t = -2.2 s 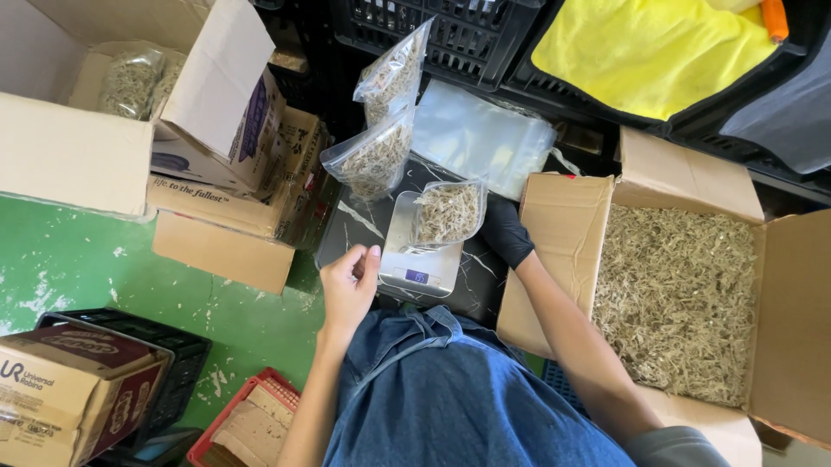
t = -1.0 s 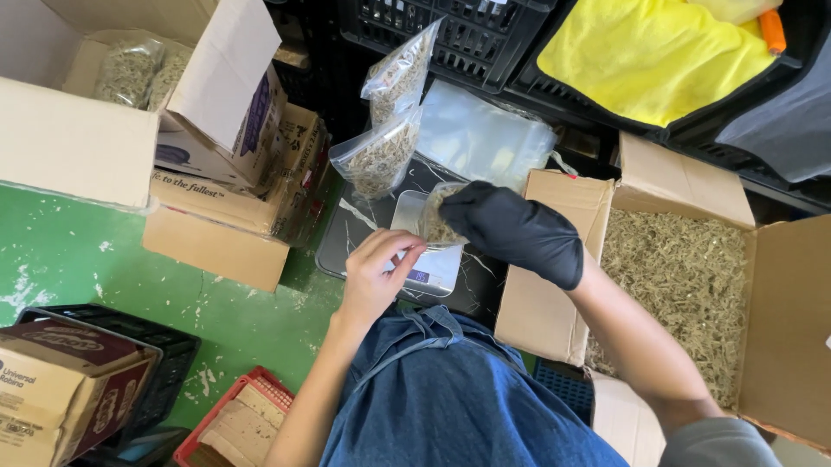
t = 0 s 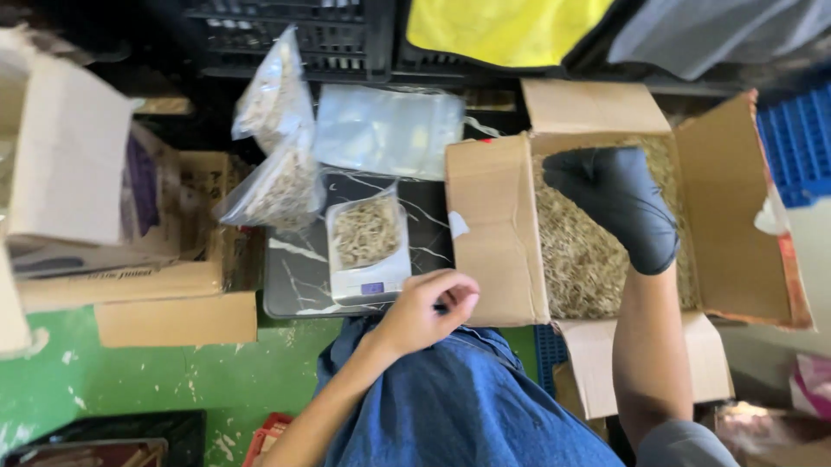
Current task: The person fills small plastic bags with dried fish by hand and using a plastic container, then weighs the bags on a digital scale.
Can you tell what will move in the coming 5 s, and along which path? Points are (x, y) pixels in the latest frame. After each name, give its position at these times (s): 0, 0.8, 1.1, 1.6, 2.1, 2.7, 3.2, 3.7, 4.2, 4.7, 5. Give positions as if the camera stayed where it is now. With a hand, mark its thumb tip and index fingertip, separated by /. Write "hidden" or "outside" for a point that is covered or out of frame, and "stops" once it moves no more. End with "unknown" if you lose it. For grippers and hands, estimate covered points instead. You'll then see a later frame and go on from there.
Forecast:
clear zip bag of dried fish: (366, 231) (366, 231) (366, 231) (366, 231) (366, 231) (366, 231) (366, 231) (426, 195) (444, 208) (443, 205) (450, 207)
left hand: (476, 298)/(478, 290) (503, 252)/(508, 253) (497, 272)/(501, 273) (493, 253)/(504, 244) (387, 305)/(402, 294) (308, 282)/(321, 280) (304, 277)/(315, 275) (343, 272)/(336, 266) (371, 218)/(369, 213) (400, 176)/(398, 170) (444, 174)/(457, 164)
right hand: (550, 178)/(554, 166) (571, 232)/(568, 219) (562, 224)/(561, 213) (553, 186)/(551, 169) (365, 232)/(356, 229) (369, 223)/(366, 214) (381, 274)/(377, 252) (464, 204)/(462, 202) (476, 234)/(474, 225) (472, 216)/(467, 197) (486, 174)/(489, 158)

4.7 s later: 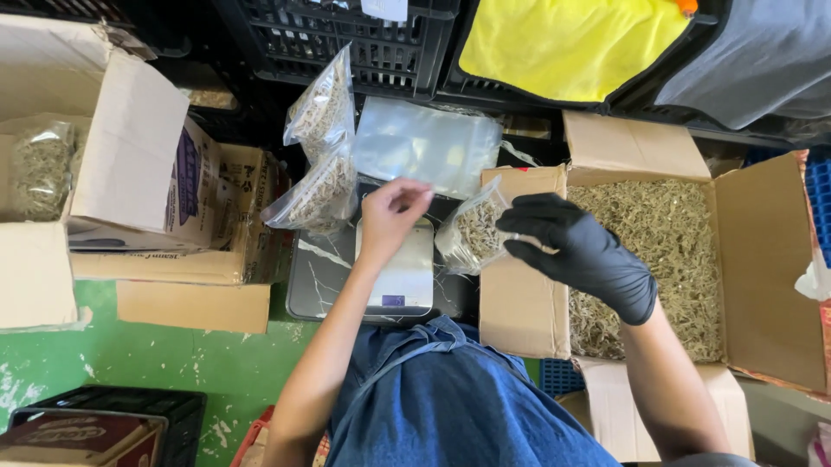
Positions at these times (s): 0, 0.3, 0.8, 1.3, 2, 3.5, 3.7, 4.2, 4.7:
clear zip bag of dried fish: (474, 230) (481, 232) (481, 232) (481, 232) (481, 231) (416, 245) stops
left hand: (435, 196)/(434, 190) (482, 203)/(496, 195) (409, 175)/(412, 174) (461, 167)/(462, 152) (371, 193)/(374, 197) (387, 251)/(383, 251) (377, 253)/(375, 255) (373, 256)/(371, 257) (357, 270)/(357, 271)
right hand: (505, 246)/(503, 227) (524, 207)/(529, 192) (500, 154)/(494, 144) (533, 166)/(528, 157) (493, 256)/(483, 239) (572, 264)/(572, 253) (589, 271)/(592, 237) (538, 233)/(541, 218) (444, 215)/(434, 207)

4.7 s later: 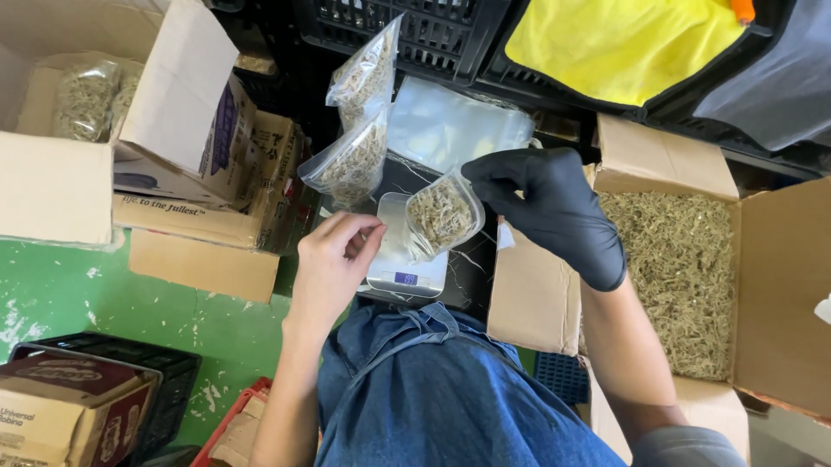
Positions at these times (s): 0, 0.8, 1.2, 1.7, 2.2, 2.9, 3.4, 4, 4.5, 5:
clear zip bag of dried fish: (441, 215) (441, 215) (441, 215) (441, 215) (441, 215) (463, 212) (482, 189) (474, 206) (459, 247) (466, 278)
left hand: (383, 229)/(383, 230) (417, 218)/(415, 217) (426, 214)/(427, 213) (407, 219)/(409, 218) (388, 233)/(390, 233) (432, 270)/(428, 246) (389, 226)/(390, 215) (451, 257)/(412, 183) (482, 264)/(460, 227) (485, 297)/(473, 222)
right hand: (479, 182)/(470, 172) (580, 260)/(576, 255) (615, 252)/(628, 219) (585, 203)/(583, 186) (472, 264)/(452, 222) (502, 199)/(470, 190) (600, 131)/(563, 131) (508, 198)/(525, 211) (488, 216)/(508, 223) (489, 279)/(531, 254)

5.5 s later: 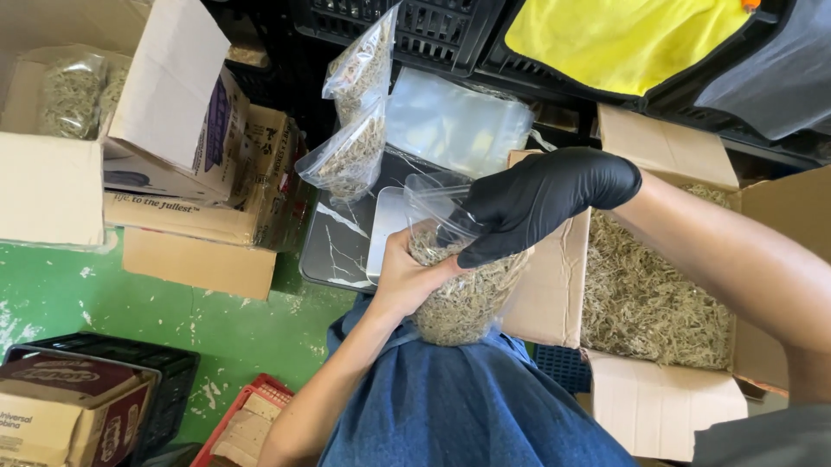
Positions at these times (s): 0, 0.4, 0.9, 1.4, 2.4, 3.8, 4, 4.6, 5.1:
clear zip bag of dried fish: (464, 275) (461, 257) (421, 225) (426, 215) (426, 215) (444, 229) (439, 239) (425, 246) (434, 262)
left hand: (469, 256)/(459, 231) (480, 265)/(455, 208) (426, 225)/(410, 209) (415, 255)/(368, 199) (396, 242)/(382, 222) (433, 230)/(424, 227) (434, 230)/(424, 243) (411, 235)/(412, 241) (402, 268)/(405, 282)
right hand: (476, 272)/(500, 249) (467, 240)/(477, 243) (431, 206)/(429, 200) (458, 166)/(480, 193) (472, 202)/(476, 147) (463, 198)/(468, 196) (451, 224)/(450, 203) (425, 215)/(424, 211) (453, 246)/(451, 242)

